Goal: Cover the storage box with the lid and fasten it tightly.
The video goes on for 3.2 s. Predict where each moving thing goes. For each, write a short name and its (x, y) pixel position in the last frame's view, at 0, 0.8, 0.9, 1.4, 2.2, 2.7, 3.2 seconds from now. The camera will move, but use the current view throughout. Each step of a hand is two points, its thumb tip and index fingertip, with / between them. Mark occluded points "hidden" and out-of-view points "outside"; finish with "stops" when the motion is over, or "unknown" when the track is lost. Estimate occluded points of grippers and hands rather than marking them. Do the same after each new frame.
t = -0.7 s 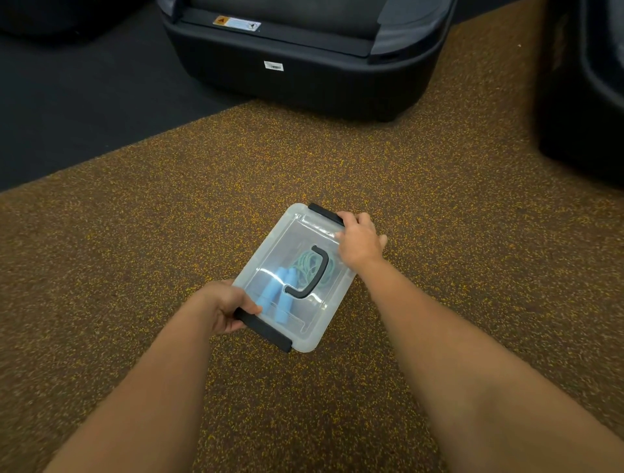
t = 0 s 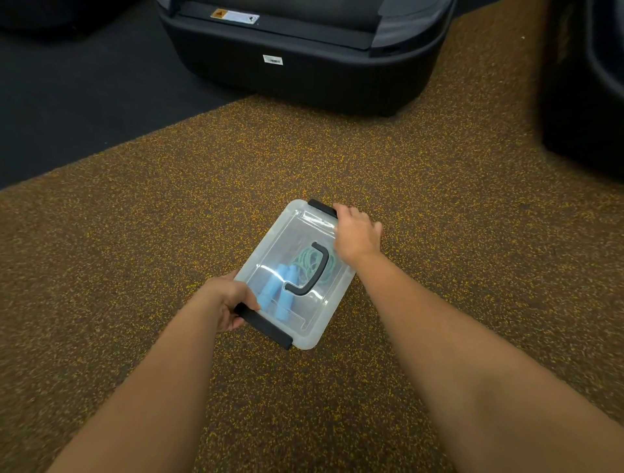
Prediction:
left hand: (250, 310)/(249, 277) (256, 312)/(256, 287) (266, 313)/(258, 290) (261, 318)/(250, 289) (263, 318)/(252, 286) (265, 318)/(251, 289) (317, 248)/(292, 228)
right hand: (341, 231)/(340, 199) (337, 221)/(335, 204) (337, 221)/(336, 203) (322, 226)/(335, 203) (324, 229)/(336, 202) (329, 236)/(331, 208) (364, 237)/(371, 203)

